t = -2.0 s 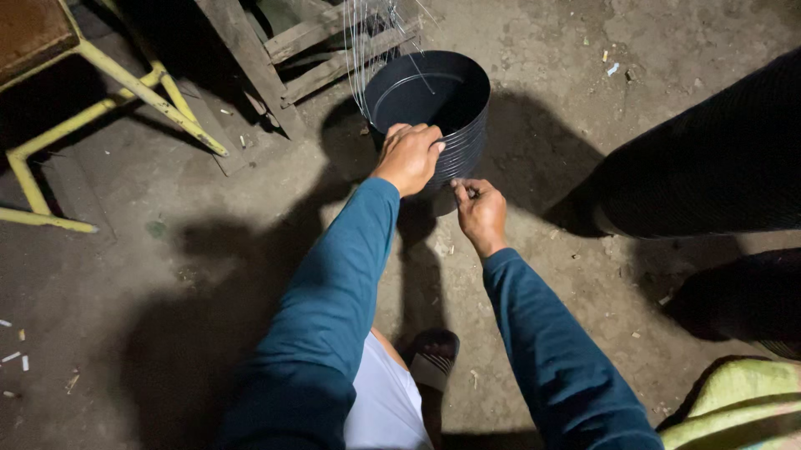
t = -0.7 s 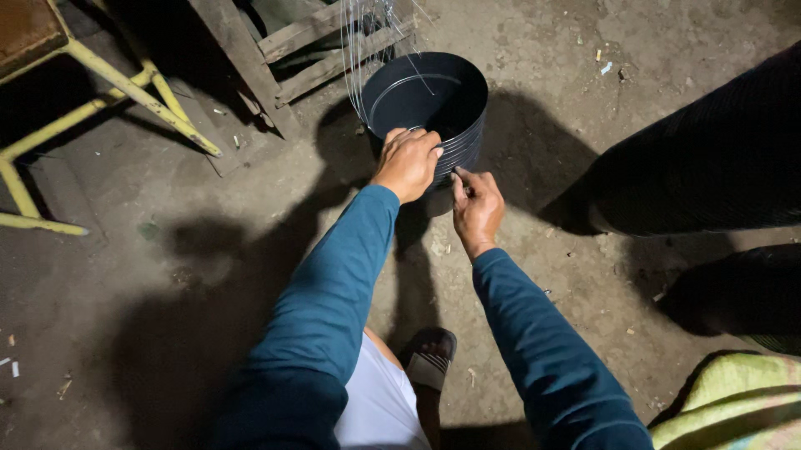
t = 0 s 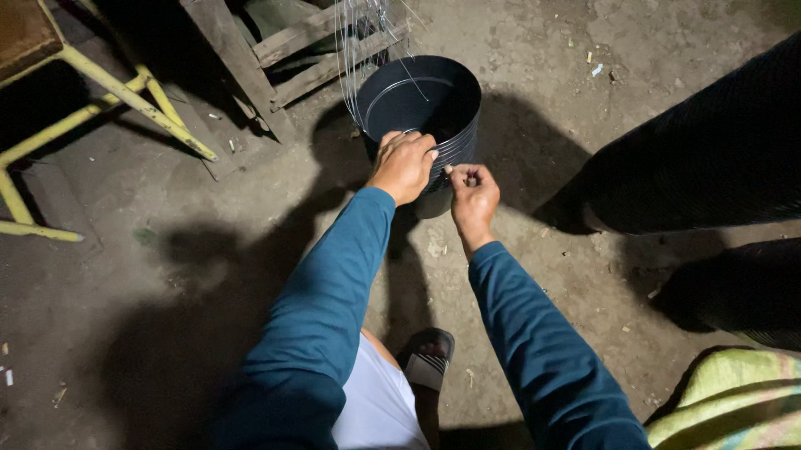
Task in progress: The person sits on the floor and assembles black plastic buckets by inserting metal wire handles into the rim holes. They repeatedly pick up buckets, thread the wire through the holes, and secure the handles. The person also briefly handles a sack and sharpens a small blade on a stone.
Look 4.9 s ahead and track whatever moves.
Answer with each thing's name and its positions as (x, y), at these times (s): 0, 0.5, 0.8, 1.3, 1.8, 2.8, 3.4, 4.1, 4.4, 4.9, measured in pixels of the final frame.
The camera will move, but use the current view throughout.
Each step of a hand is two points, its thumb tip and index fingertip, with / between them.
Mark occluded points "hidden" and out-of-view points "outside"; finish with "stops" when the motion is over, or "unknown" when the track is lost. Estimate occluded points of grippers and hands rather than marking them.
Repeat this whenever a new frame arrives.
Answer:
tall stack of black plastic buckets: (421, 121) (419, 121) (420, 122) (422, 123) (426, 147) (406, 135) (398, 130) (403, 159) stops
left hand: (433, 148)/(430, 152) (434, 151)/(429, 154) (436, 152)/(429, 157) (439, 160)/(432, 163) (452, 212)/(448, 207) (469, 210)/(458, 181) (513, 221)/(502, 166) (631, 347)/(649, 294) outside/(673, 393) (664, 386)/(685, 402)
right hand: (449, 164)/(455, 169) (450, 166)/(457, 160) (453, 155)/(461, 161) (450, 166)/(459, 141) (517, 252)/(520, 239) outside outside outside outside outside

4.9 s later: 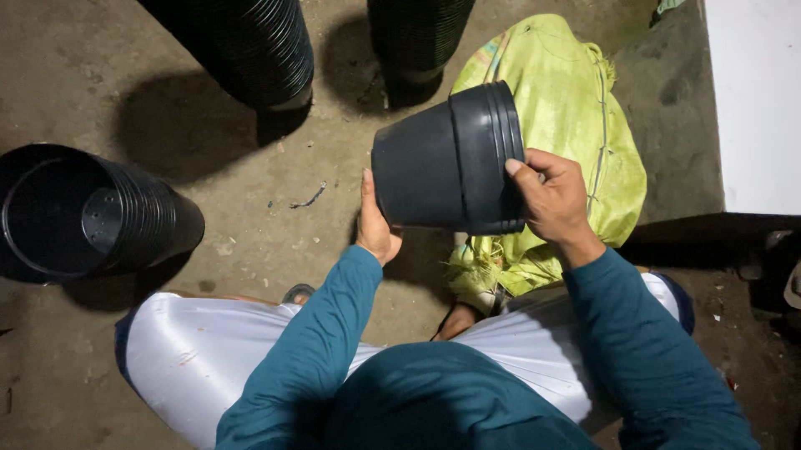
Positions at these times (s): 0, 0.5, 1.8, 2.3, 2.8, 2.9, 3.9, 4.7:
short stack of black plastic buckets: (448, 160) (404, 169) (368, 213) (344, 210) stops
yellow-green woven sack: (563, 125) (563, 125) (563, 125) (563, 125) (562, 153) (558, 155) (595, 182) (606, 180)
left hand: (363, 174)/(402, 162) (327, 185)/(365, 170) (334, 199)/(317, 199) (318, 206)/(272, 208) (502, 270)/(490, 228) (508, 270)/(496, 232) (574, 214)/(571, 178) (558, 217)/(549, 219)
right hand: (511, 165)/(499, 170) (458, 161)/(458, 180) (381, 194)/(378, 185) (672, 206)/(664, 203) (515, 254)/(513, 244) (512, 253)/(510, 238) (779, 274)/(755, 298) outside

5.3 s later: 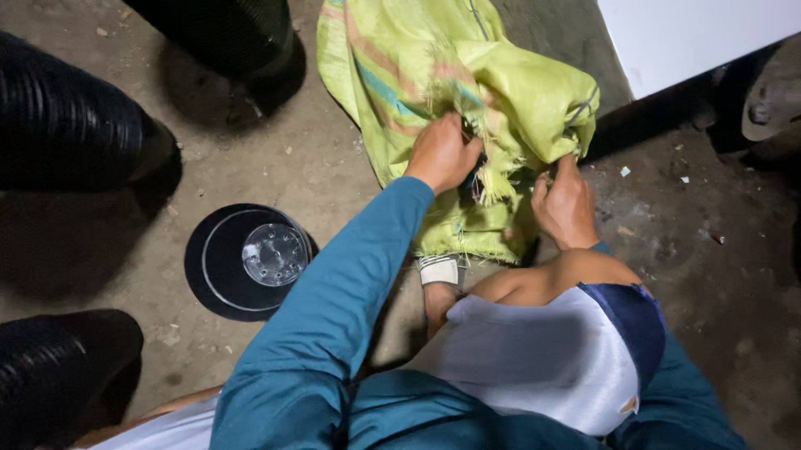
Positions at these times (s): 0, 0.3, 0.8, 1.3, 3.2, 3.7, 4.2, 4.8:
short stack of black plastic buckets: (249, 261) (249, 261) (249, 261) (249, 261) (249, 261) (251, 219) (262, 236) (277, 231)
yellow-green woven sack: (451, 100) (451, 102) (450, 102) (449, 104) (416, 105) stops
left hand: (482, 141)/(466, 124) (512, 133)/(498, 117) (498, 144)/(519, 117) (482, 173)/(472, 160) (375, 296)/(367, 277) (153, 336)/(99, 317) (279, 306)/(283, 300) (302, 287)/(304, 285)
right hand: (537, 179)/(552, 164) (537, 197)/(573, 175) (500, 188)/(500, 201) (498, 181)/(501, 193) (593, 174)/(591, 154) (296, 269)/(280, 269) (309, 279)/(299, 276) (297, 275)/(291, 260)

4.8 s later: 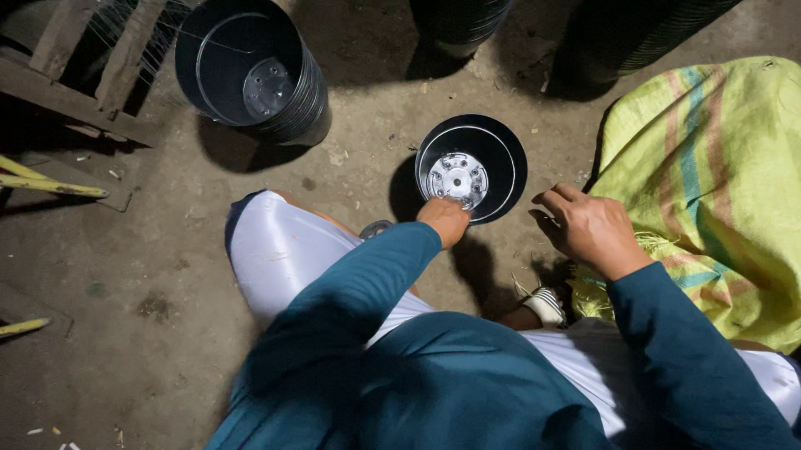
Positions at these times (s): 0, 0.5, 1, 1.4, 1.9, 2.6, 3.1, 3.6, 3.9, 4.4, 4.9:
short stack of black plastic buckets: (471, 169) (457, 140) (447, 135) (454, 135) (481, 152) (545, 135) stops
black plastic bucket: hidden hidden hidden hidden (473, 154) (519, 167) (512, 145) (505, 136) (507, 136) (527, 104) (592, 166)
small metal blade tool: hidden hidden hidden hidden hidden (559, 163) (551, 168) (550, 175) (553, 170) (592, 170) (708, 154)
left hand: (461, 221)/(458, 221) (462, 191)/(461, 174) (459, 148)/(442, 135) (474, 155)/(468, 155) (490, 206)/(479, 211) (517, 148)/(514, 136) (524, 167)/(526, 154) (531, 178)/(537, 163) (532, 176)/(538, 164) (547, 190)/(559, 176) (520, 224)/(533, 216)
right hand: (536, 213)/(539, 201) (553, 211)/(559, 198) (538, 218)/(544, 202) (533, 223)/(538, 208) (555, 221)/(559, 204) (556, 172)/(561, 158) (545, 173)/(550, 162) (543, 178)/(552, 173) (546, 181)/(553, 175) (576, 164)/(592, 181) (684, 162)/(696, 177)

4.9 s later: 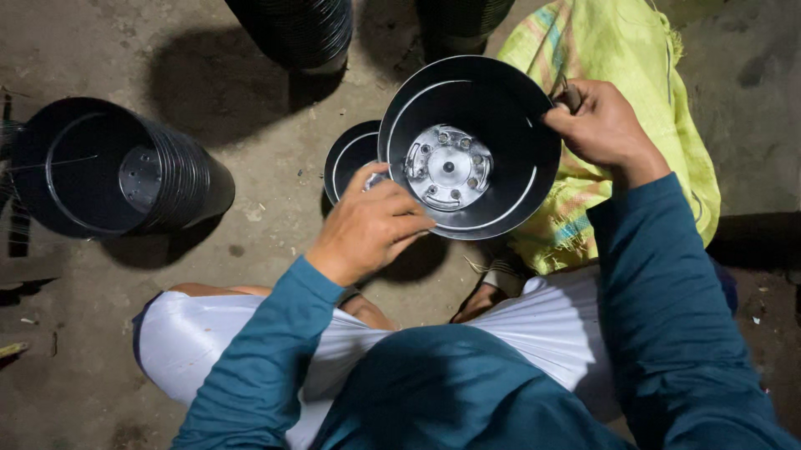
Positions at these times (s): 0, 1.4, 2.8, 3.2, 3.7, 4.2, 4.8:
black plastic bucket: (468, 148) (370, 145) (492, 188) (485, 189) (389, 147) (390, 152) (383, 148)
small metal blade tool: (567, 95) (428, 176) (559, 107) (549, 109) (459, 164) (431, 187) (439, 190)
left hand: (419, 230)/(426, 219) (410, 184)/(410, 168) (447, 273)/(458, 252) (445, 274)/(455, 261) (410, 185)/(412, 171) (411, 186)/(411, 171) (427, 199)/(432, 177)
right hand: (550, 110)/(567, 119) (424, 186)/(431, 174) (534, 127)/(542, 131) (529, 130)/(539, 133) (463, 174)/(461, 158) (428, 195)/(431, 181) (429, 195)/(441, 186)

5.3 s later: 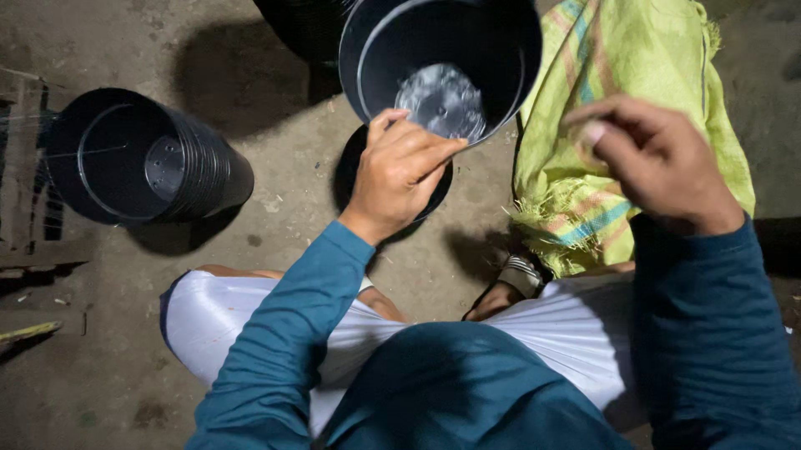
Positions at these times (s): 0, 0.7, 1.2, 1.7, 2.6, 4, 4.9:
short stack of black plastic buckets: (357, 169) (357, 169) (395, 171) (395, 161) hidden (357, 197) (357, 197)
black plastic bucket: (441, 69) (735, 21) hidden hidden hidden hidden hidden
black plastic bucket: hidden (392, 171) (395, 170) (396, 160) (416, 151) (424, 153) (495, 138)
small metal blade tool: hidden hidden hidden hidden (450, 161) (476, 180) (609, 88)
left hand: (445, 164)/(461, 148) (458, 191)/(441, 157) (433, 219)/(423, 214) (430, 209)/(428, 212) (431, 165)/(430, 151) (448, 188)/(455, 174) (440, 232)/(453, 219)
right hand: (585, 133)/(576, 135) outside unknown

